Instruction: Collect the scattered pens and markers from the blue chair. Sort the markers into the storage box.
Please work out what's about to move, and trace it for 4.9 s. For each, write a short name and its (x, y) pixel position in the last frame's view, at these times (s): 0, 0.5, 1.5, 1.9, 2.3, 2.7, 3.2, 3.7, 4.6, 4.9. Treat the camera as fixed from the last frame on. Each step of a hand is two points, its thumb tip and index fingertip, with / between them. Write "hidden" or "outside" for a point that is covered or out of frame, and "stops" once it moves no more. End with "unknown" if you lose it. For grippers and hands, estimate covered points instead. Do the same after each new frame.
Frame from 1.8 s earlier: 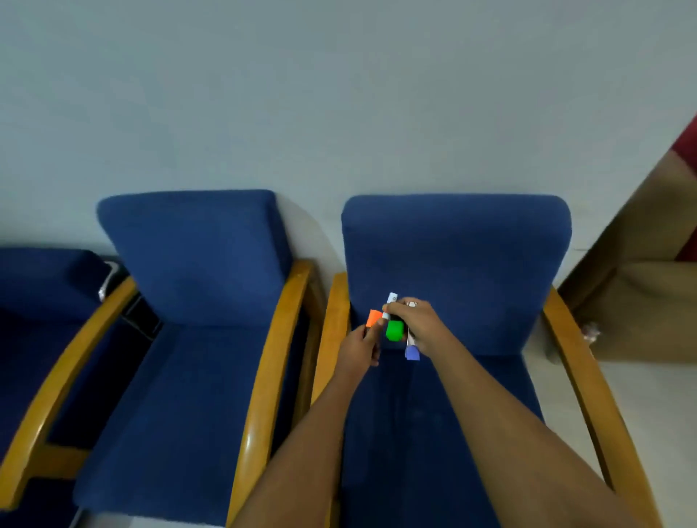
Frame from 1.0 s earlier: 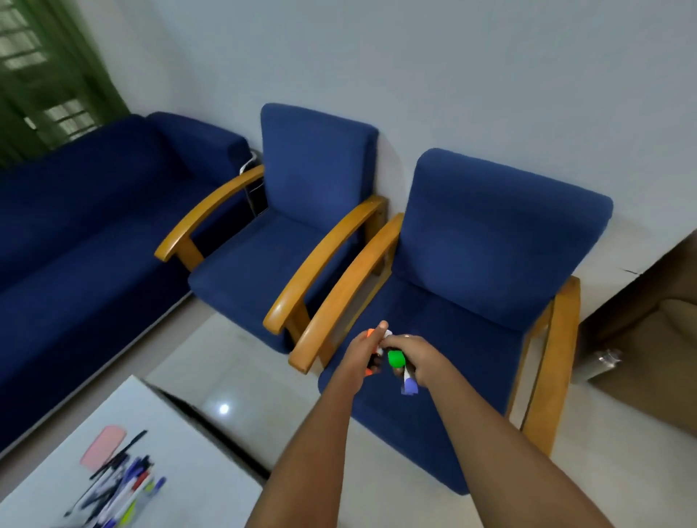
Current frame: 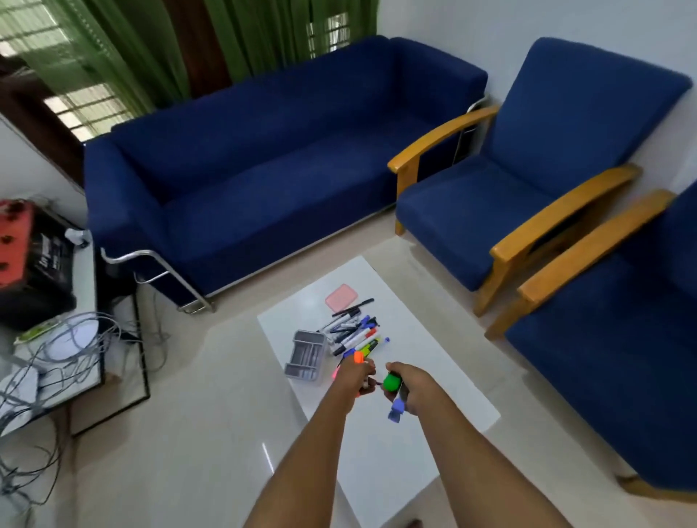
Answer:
orange highlighter: (358, 359) (331, 315) (371, 302) (357, 318) (356, 329) (362, 339) (362, 339) (362, 339) hidden hidden
green highlighter: (391, 382) (358, 345) (366, 316) (344, 337) (353, 349) (350, 358) stops
pink highlighter: (337, 370) (337, 370) (337, 370) (337, 370) (337, 370) (337, 370) (337, 370) (337, 370) (364, 372) (364, 366)
grey storage box: (307, 357) (307, 357) (307, 357) (307, 357) (307, 357) (307, 357) (292, 362) (285, 339) (275, 361) (275, 361)
blue and silver stapler: (397, 405) (364, 365) (386, 323) (367, 343) (373, 353) (372, 357) hidden hidden (358, 383) (358, 383)
left hand: (371, 372)/(373, 370) (342, 320)/(339, 325) (369, 310)/(365, 309) (352, 324)/(348, 328) (357, 338)/(358, 332) (348, 340)/(352, 332) (314, 336)/(316, 340) (302, 309)/(306, 312) (375, 342)/(376, 330) (370, 338)/(375, 333)
right hand: (382, 370)/(387, 378) (355, 339)/(356, 341) (377, 306)/(381, 309) (361, 325)/(361, 328) (363, 339)/(370, 339) (369, 341)/(376, 340) (352, 334)/(355, 335) (335, 366)/(349, 367) (362, 368)/(367, 370) (361, 366)/(366, 363)

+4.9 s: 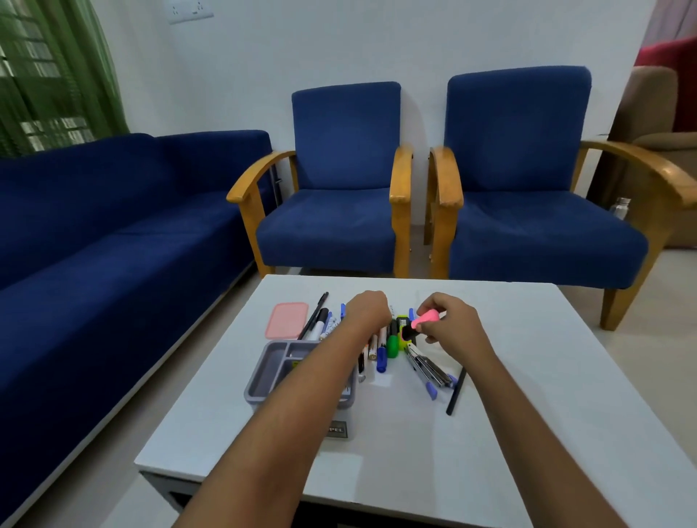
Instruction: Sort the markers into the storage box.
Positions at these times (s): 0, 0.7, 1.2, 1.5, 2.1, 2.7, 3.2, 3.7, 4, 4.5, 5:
orange highlighter: hidden (346, 301) (272, 338) (275, 341) (280, 348) (286, 355) stops
green highlighter: (393, 340) (393, 340) (393, 340) (393, 340) (393, 340) (393, 340) (390, 342) (316, 312) (290, 347) (279, 367) (285, 374)
pink highlighter: (420, 323) (412, 304) (293, 324) (273, 340) (274, 361) (291, 373) (291, 372) (291, 373) (289, 371) (287, 367) (285, 363)
left hand: (379, 312)/(375, 307) (347, 289)/(354, 279) (280, 337)/(281, 313) (270, 347)/(282, 332) (271, 371)/(284, 342) (285, 374)/(295, 346) (289, 375)/(295, 346) (294, 377)/(298, 344) (294, 379)/(298, 346) (283, 389)/(296, 351) (295, 385)/(296, 345)
right hand: (415, 329)/(419, 314) (415, 301)/(412, 292) (293, 311)/(297, 288) (270, 331)/(269, 315) (266, 349)/(264, 324) (343, 301)/(344, 279) (392, 358)/(384, 330) (315, 303)/(312, 307) (288, 321)/(292, 333) (275, 358)/(272, 349) (316, 307)/(318, 308)

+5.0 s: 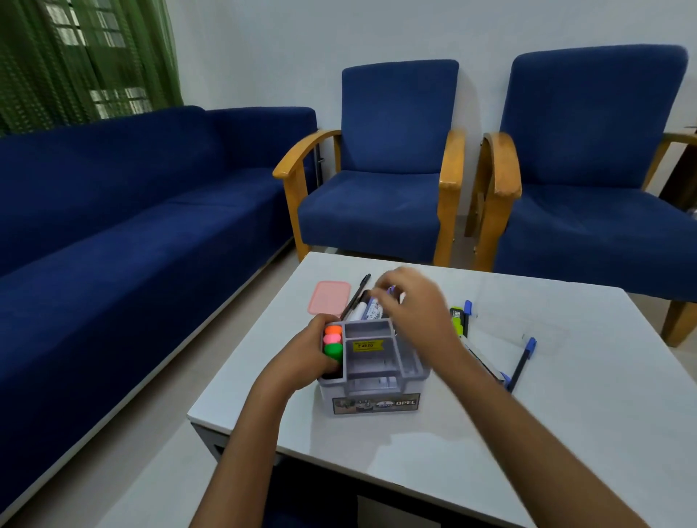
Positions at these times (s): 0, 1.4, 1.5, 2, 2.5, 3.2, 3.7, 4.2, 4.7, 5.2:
yellow highlighter: (456, 322) (355, 358) (349, 351) (330, 349) (330, 363) stops
white marker with blue cap: (428, 337) (428, 337) (428, 337) (428, 337) (428, 337) (444, 315) (351, 339) (342, 348) (336, 355) (336, 355)
left hand: (342, 362)/(344, 323) (331, 351)/(340, 326) (332, 353)/(338, 327) (329, 365)/(344, 332) (337, 372)/(337, 321) (336, 373)/(338, 321) (337, 370)/(337, 319) (305, 325)/(314, 289) (326, 304)/(340, 310) (307, 274)/(315, 266)
right hand: (371, 287)/(371, 288) (327, 322)/(341, 332) (328, 313)/(337, 316) (322, 344)/(325, 332) (400, 290)/(398, 283) (448, 308)/(450, 301) (350, 304)/(350, 308) (314, 353)/(309, 337) (410, 289)/(414, 286) (399, 309)/(415, 287)

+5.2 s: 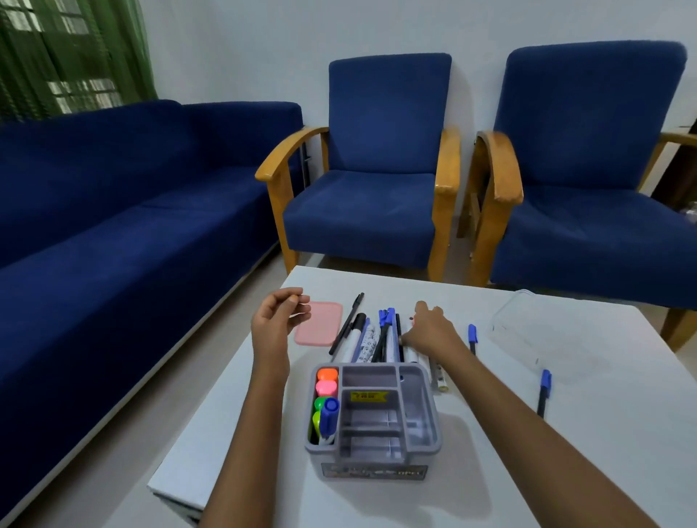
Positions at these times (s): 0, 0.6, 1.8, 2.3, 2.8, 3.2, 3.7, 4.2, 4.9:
bunch of red- and black-capped markers: (418, 341) (421, 333) (450, 286) (449, 330) (461, 330) (443, 320) (448, 329) (405, 323) (419, 333)
left hand: (292, 302)/(301, 293) (300, 312)/(313, 306) (419, 307)/(420, 296) (346, 345)/(334, 345) (358, 350)/(343, 345) (427, 334)/(415, 328) (396, 355)/(386, 330) (373, 337)/(368, 329) (314, 310)/(322, 313)
right hand: (398, 336)/(414, 310) (411, 342)/(421, 320) (414, 249)/(426, 246) (425, 336)/(425, 332) (439, 328)/(438, 327) (417, 300)/(422, 301) (421, 322)/(430, 318) (391, 337)/(405, 325) (406, 348)/(422, 342)

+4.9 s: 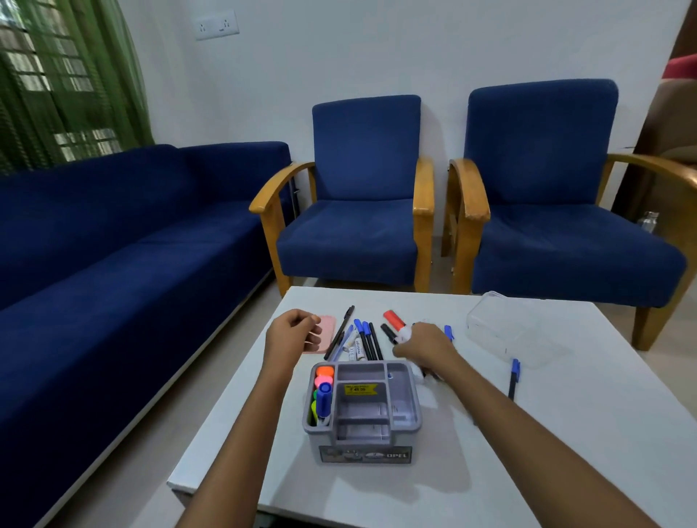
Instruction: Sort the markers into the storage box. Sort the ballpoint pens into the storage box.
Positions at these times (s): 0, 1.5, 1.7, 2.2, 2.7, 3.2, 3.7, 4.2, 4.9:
bunch of red- and black-capped markers: (403, 334) (419, 304) (364, 320) (356, 350) (366, 355) stops
bunch of black pens with blue caps: (367, 340) (367, 340) (367, 340) (367, 340) (367, 340) (367, 340) (369, 323) (369, 324) (419, 307)
left hand: (310, 319)/(317, 322) (284, 355)/(295, 357) (287, 357)/(296, 359) (287, 359)/(298, 360) (291, 356)/(300, 358) (321, 328)/(323, 328) (315, 324)/(316, 326) (316, 325)/(318, 326) (376, 267)/(392, 285)
right hand: (393, 348)/(407, 343) (389, 314)/(385, 299) (343, 339)/(332, 325) (337, 360)/(327, 336) (403, 295)/(395, 294) (364, 340)/(375, 328) (368, 347)/(378, 325) (373, 343)/(376, 331) (396, 277)/(384, 278)

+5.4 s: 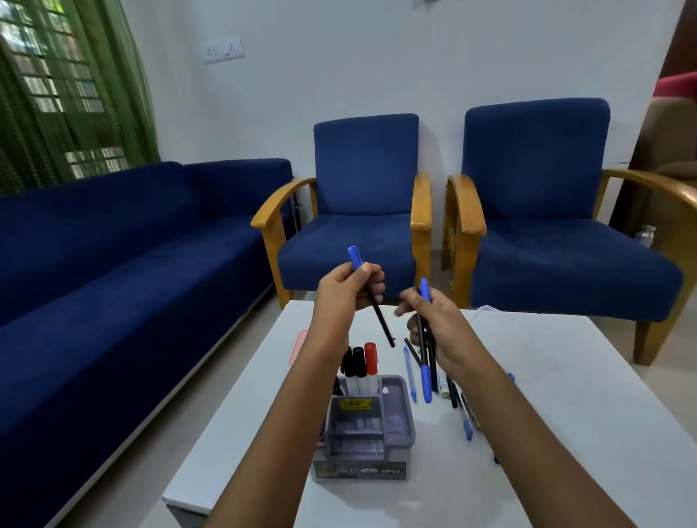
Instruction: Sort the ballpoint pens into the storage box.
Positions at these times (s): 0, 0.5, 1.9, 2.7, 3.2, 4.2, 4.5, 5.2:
bunch of black pens with blue caps: (425, 332) (431, 314) (426, 312) (342, 302) (325, 302) (288, 300) (282, 299) (235, 329)
black pen with blue cap: (504, 401) (504, 401) (503, 422) (460, 357) (437, 319) (412, 367) (408, 371) (394, 323)
black pen with blue cap: (447, 364) (447, 364) (447, 364) (455, 383) (435, 317) (410, 367) (405, 372) (394, 327)
translucent blue pen: (409, 373) (409, 373) (409, 373) (409, 373) (409, 373) (409, 373) (395, 355) (378, 320)
left hand: (367, 266)/(379, 270) (387, 290)/(402, 285) (430, 316)/(440, 313) (339, 270)/(349, 277) (324, 271)/(333, 278) (287, 269)/(297, 277) (280, 268)/(292, 276) (248, 305)/(247, 308)
right hand: (406, 290)/(399, 296) (486, 271)/(482, 274) (499, 378)/(519, 384) (460, 357)/(462, 354) (426, 320)/(431, 321) (412, 368)/(396, 361) (404, 369)/(389, 365) (385, 330)/(387, 318)

